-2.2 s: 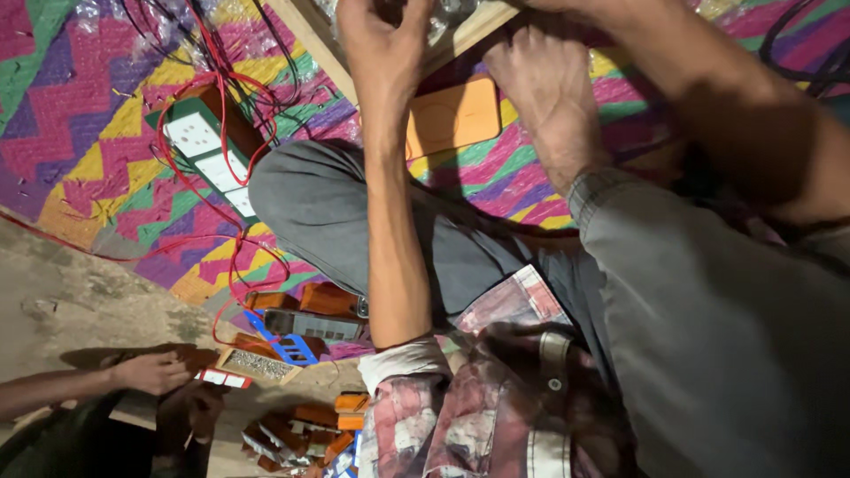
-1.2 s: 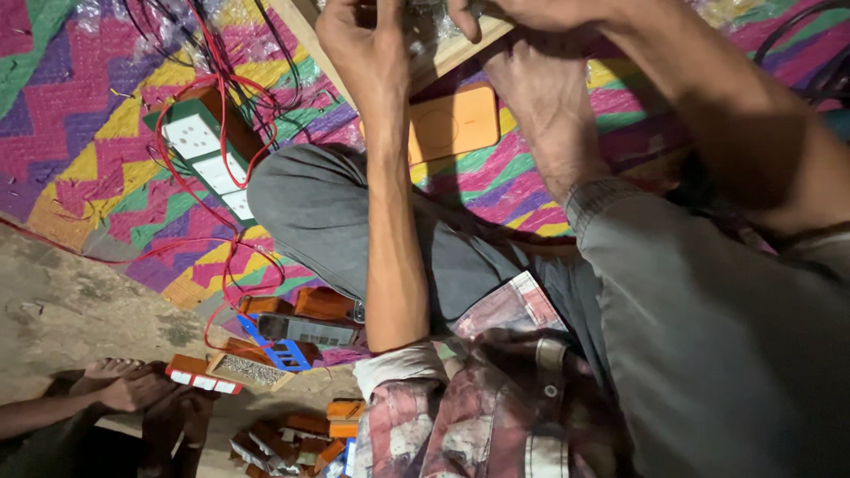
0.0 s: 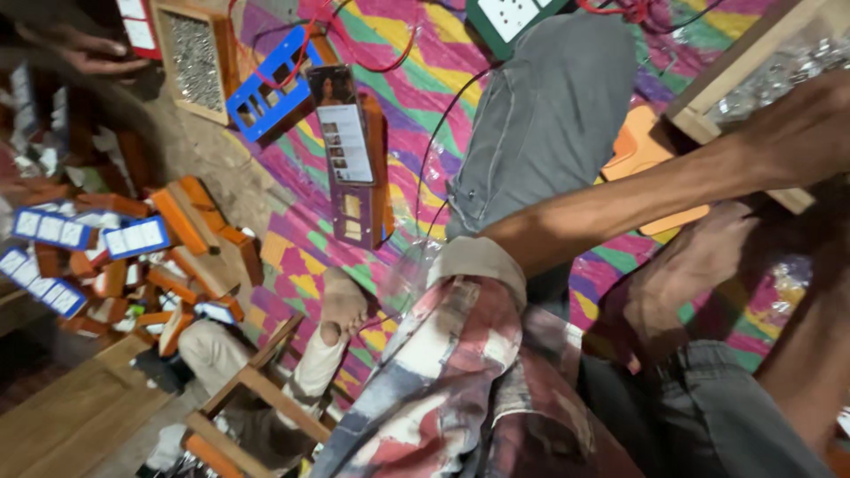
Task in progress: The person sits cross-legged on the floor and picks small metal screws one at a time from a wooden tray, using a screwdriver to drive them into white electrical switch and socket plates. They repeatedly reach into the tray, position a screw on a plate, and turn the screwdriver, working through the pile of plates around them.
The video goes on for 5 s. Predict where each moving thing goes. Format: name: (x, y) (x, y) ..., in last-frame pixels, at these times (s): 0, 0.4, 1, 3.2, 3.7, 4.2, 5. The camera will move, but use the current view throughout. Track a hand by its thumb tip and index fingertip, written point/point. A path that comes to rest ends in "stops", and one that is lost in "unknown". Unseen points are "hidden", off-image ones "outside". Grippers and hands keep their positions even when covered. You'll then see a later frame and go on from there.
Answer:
yellow-handled screwdriver: hidden hidden outside hidden hidden (809, 147) (807, 151)
right hand: outside/(843, 144) outside outside outside outside (786, 126)/(789, 107) (779, 130)/(784, 118)

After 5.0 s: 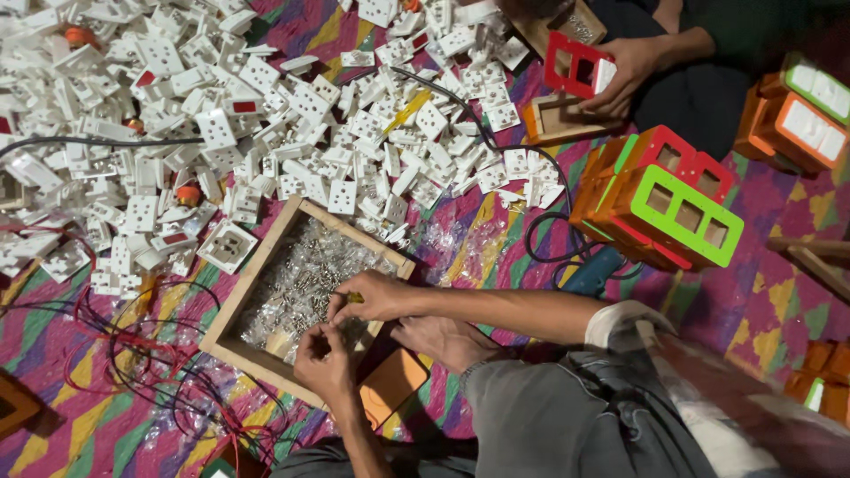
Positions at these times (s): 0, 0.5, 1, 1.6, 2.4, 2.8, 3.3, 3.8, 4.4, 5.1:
yellow-handled screwdriver: (351, 296) (360, 271) (360, 268) (363, 271) (362, 284) (363, 292) (364, 286) (358, 292) (363, 292) hidden
small clear plastic screw packet: hidden hidden hidden hidden (320, 327) (338, 314) (332, 314) (334, 313) (344, 309) (319, 315)
left hand: (328, 324)/(331, 326) (282, 343)/(284, 350) (182, 435)/(203, 441) (293, 357)/(279, 354) (312, 328)/(313, 324) (328, 316)/(329, 313) (326, 314)/(336, 310) (330, 315)/(330, 313) (343, 312)/(337, 305) (317, 320)/(312, 315)
right hand: (336, 322)/(331, 317) (341, 293)/(340, 290) (337, 284)/(330, 274) (343, 285)/(335, 282) (344, 304)/(337, 299) (345, 314)/(345, 305) (347, 304)/(350, 302) (340, 314)/(336, 305) (346, 310)/(351, 305) (339, 308)/(331, 304)

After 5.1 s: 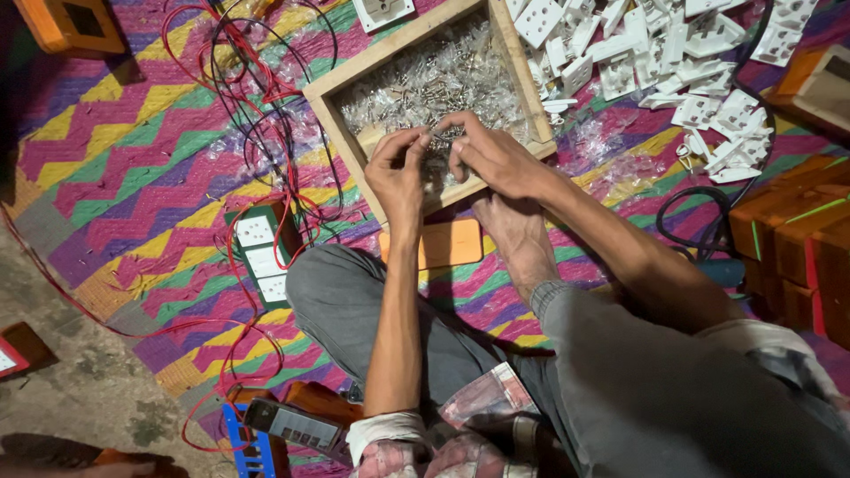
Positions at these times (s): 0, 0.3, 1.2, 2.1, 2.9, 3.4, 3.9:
yellow-handled screwdriver: hidden hidden hidden hidden (484, 140) (573, 106) (546, 127)
small clear plastic screw packet: (430, 135) (433, 135) (439, 124) hidden (449, 140) (396, 142) (404, 148)
left hand: (425, 138)/(423, 130) (429, 138)/(428, 130) (430, 136)/(431, 116) (403, 127)/(401, 122) (439, 142)/(439, 136) (401, 138)/(397, 135) (408, 142)/(405, 140)
right hand: (457, 141)/(445, 131) (455, 144)/(442, 133) (447, 131)/(447, 125) (477, 100)/(474, 78) (453, 144)/(449, 132) (554, 93)/(556, 86) (532, 122)/(543, 118)

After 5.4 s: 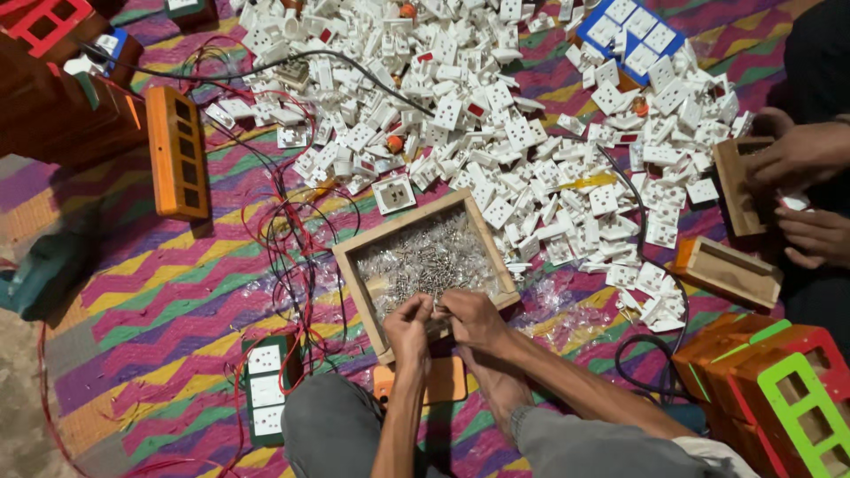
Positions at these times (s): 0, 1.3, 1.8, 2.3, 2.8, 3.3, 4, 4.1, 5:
yellow-handled screwdriver: hidden hidden (509, 295) (461, 298) (461, 298) (456, 289) (460, 276) (460, 276) (462, 305)
small clear plastic screw packet: (434, 308) (335, 302) hidden hidden hidden hidden hidden hidden hidden
small clear plastic screw packet: hidden hidden hidden (431, 302) (432, 298) (425, 292) (432, 283) (431, 284) (437, 307)
left hand: (430, 299)/(432, 296) (328, 297)/(333, 300) (413, 304)/(413, 296) (425, 303)/(423, 301) (424, 301)/(420, 295) (415, 292)/(415, 291) (425, 281)/(427, 282) (423, 278)/(425, 280) (433, 303)/(431, 304)
right hand: (448, 314)/(452, 310) (464, 335)/(459, 335) (485, 290)/(482, 286) (437, 305)/(437, 301) (440, 302)/(439, 299) (435, 294)/(432, 292) (440, 287)/(436, 278) (439, 286)/(438, 278) (444, 311)/(446, 306)

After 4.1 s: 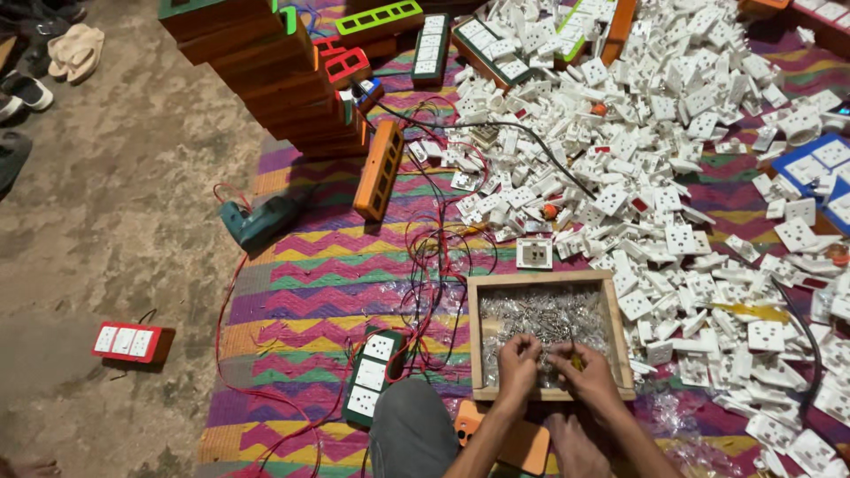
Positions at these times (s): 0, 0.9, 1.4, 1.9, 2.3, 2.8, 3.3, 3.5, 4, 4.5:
yellow-handled screwdriver: (576, 358) (576, 385) (582, 381) (585, 382) (578, 386) (584, 384) (574, 392) (575, 394) (574, 395) (585, 381)
small clear plastic screw packet: (545, 353) (548, 377) (545, 370) (551, 374) (545, 379) (551, 378) (545, 386) (547, 385) (547, 383) (551, 371)
left hand: (540, 344)/(541, 347) (544, 371)/(541, 371) (535, 364)/(533, 364) (543, 370)/(543, 370) (539, 369)/(540, 371) (545, 374)/(548, 376) (542, 380)/(544, 380) (544, 379)/(546, 380) (545, 377)/(547, 379) (543, 369)/(545, 371)
right hand: (551, 359)/(552, 352) (555, 383)/(559, 379) (556, 375)/(556, 370) (558, 373)/(561, 374) (559, 384)/(561, 379) (560, 375)/(565, 376) (569, 393)/(557, 380) (570, 395)/(560, 382) (569, 393)/(558, 381) (560, 371)/(557, 365)

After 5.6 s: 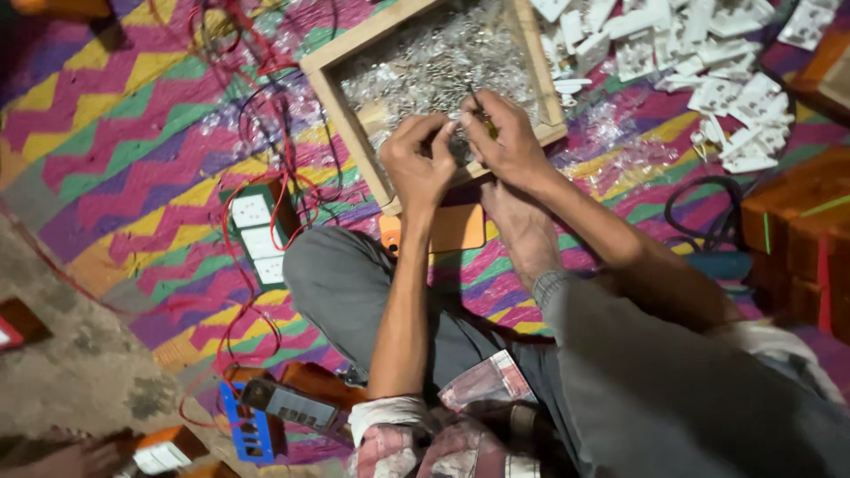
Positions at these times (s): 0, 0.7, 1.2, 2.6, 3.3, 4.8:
yellow-handled screwdriver: (487, 122) (503, 116) (493, 100) (502, 68) (500, 73) (506, 52)
small clear plastic screw packet: (454, 126) (369, 118) (258, 158) hidden hidden hidden
left hand: (444, 127)/(443, 119) (366, 115)/(363, 105) (252, 152)/(228, 139) (451, 75)/(435, 68) (460, 60)/(461, 53) (480, 68)/(474, 72)
right hand: (464, 118)/(468, 118) (478, 115)/(483, 122) (467, 103)/(457, 96) (475, 71)/(481, 76) (472, 95)/(472, 75) (490, 58)/(496, 64)

